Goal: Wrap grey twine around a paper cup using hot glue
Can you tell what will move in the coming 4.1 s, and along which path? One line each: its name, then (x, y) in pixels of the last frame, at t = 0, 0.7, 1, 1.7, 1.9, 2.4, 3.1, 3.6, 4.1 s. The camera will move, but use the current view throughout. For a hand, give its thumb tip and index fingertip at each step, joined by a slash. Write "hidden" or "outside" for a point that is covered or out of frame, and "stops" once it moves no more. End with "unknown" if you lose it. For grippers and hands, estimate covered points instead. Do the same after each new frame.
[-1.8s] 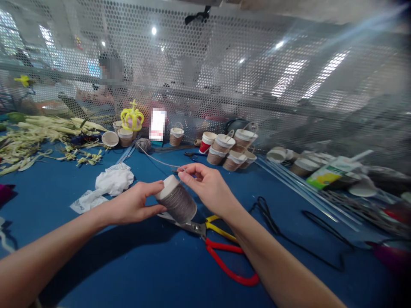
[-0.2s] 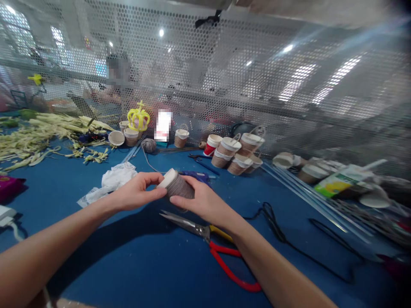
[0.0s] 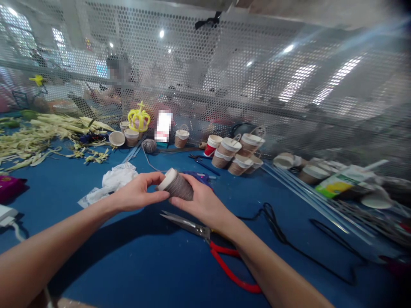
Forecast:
twine-wrapped paper cup: (177, 186) (169, 192) (172, 197) (178, 196) (178, 195) (179, 196) (179, 197) (176, 202) (177, 196)
grey twine strand: (152, 166) (149, 168) (147, 162) (159, 172) (154, 175) (155, 169) (154, 173) (154, 172) (151, 170)
left hand: (168, 194)/(169, 192) (149, 160)/(148, 176) (158, 181)/(165, 178) (159, 171)/(160, 171) (160, 176)/(162, 167) (163, 177)/(162, 176) (172, 195)/(170, 199) (169, 192)/(166, 205) (168, 189)/(169, 198)
right hand: (170, 198)/(173, 177) (167, 208)/(167, 177) (171, 214)/(169, 182) (175, 210)/(178, 181) (176, 209)/(179, 181) (175, 209)/(180, 182) (170, 212)/(177, 182) (181, 196)/(184, 180) (203, 185)/(202, 181)

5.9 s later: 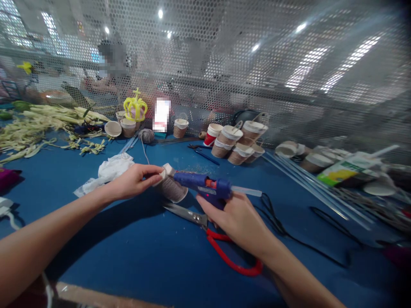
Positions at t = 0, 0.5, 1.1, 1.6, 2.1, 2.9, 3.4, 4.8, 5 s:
blue hot glue gun: (205, 186) (205, 188) (208, 186) (208, 187) (212, 183) (215, 178) (214, 178) (208, 187) (213, 181)
left hand: (162, 177)/(167, 179) (162, 178)/(166, 180) (162, 179)/(167, 178) (160, 179)/(167, 176) (161, 180)/(167, 176) (162, 180)/(165, 182) (161, 181)/(166, 181) (159, 182)/(171, 170) (159, 182)/(171, 171)
right hand: (203, 195)/(204, 207) (203, 197)/(203, 207) (205, 195)/(207, 208) (203, 196)/(215, 212) (205, 194)/(220, 216) (206, 191)/(222, 212) (203, 192)/(223, 216) (204, 196)/(211, 211) (210, 190)/(209, 201)

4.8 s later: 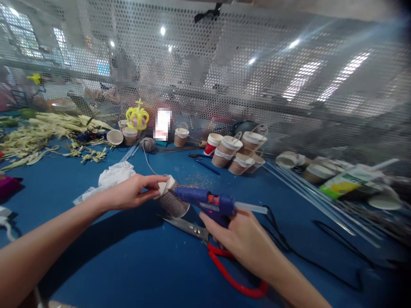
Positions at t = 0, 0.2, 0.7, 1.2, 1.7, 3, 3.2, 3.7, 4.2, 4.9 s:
blue hot glue gun: (208, 201) (213, 194) (215, 189) (213, 195) (206, 203) (211, 185) (216, 173) (200, 175) hidden hidden
grey twine strand: (150, 168) (150, 168) (150, 168) (150, 168) (150, 168) (150, 168) (150, 168) (150, 168) (153, 170) (164, 169)
right hand: (204, 209)/(211, 225) (210, 202)/(209, 214) (206, 202)/(220, 220) (206, 205)/(214, 219) (202, 212)/(206, 226) (203, 198)/(218, 214) (207, 183)/(211, 187) (193, 177)/(194, 181) (156, 160)/(168, 180) (181, 171)/(180, 173)

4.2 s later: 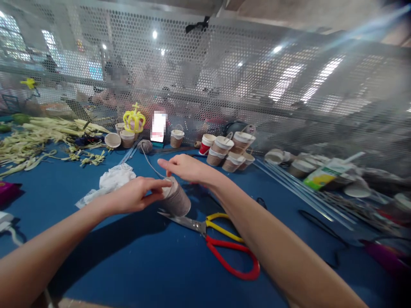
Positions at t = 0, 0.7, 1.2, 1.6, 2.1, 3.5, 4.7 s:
grey twine strand: (154, 169) (164, 168) (166, 168) (166, 171) (165, 174) (154, 166) (159, 171)
left hand: (162, 195)/(174, 185) (161, 193)/(169, 184) (161, 192)/(169, 184) (161, 193)/(169, 186) (161, 194)/(169, 187) (159, 185)/(163, 185) (172, 196)/(164, 197)
right hand: (156, 161)/(167, 179) (179, 170)/(178, 172) (182, 170)/(182, 173) (180, 171)/(182, 176) (176, 173)/(178, 178) (171, 195)/(169, 190) (166, 214)/(173, 183)

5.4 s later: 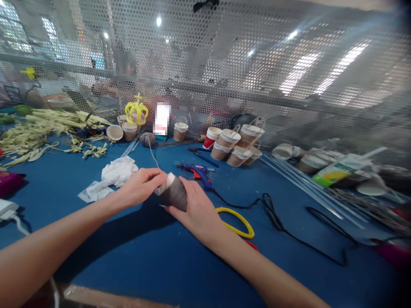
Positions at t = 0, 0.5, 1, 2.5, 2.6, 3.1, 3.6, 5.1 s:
twine-wrapped paper cup: (173, 192) (175, 193) (174, 188) (169, 184) stops
blue hot glue gun: (198, 171) (198, 171) (198, 169) (200, 191) (198, 191) (203, 187) (204, 190) (209, 183)
left hand: (166, 175)/(160, 188) (170, 199)/(173, 195) (167, 192)/(171, 189) (166, 188)/(172, 181) (166, 188)/(172, 181) (166, 189)/(175, 178) (166, 191)/(173, 179) (165, 191)/(169, 169)
right hand: (169, 207)/(176, 178) (176, 195)/(182, 172) (202, 176)/(203, 172) (198, 195)/(192, 201) (198, 195)/(193, 202) (200, 194)/(194, 198) (200, 196)/(196, 198) (199, 193)/(197, 194)

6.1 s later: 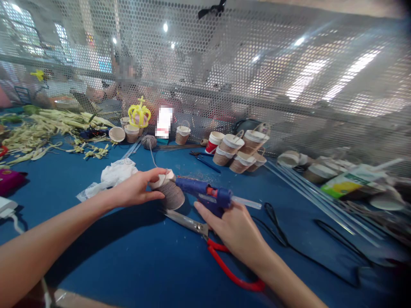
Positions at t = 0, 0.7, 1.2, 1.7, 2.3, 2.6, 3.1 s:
blue hot glue gun: (206, 192) (209, 184) (209, 187) (205, 194) (207, 191) (209, 190) (212, 184)
right hand: (198, 200)/(196, 205) (200, 194)/(204, 207) (200, 196)/(202, 206) (195, 203)/(195, 205) (198, 198)/(196, 201) (200, 198)/(196, 204) (201, 192)/(205, 206)

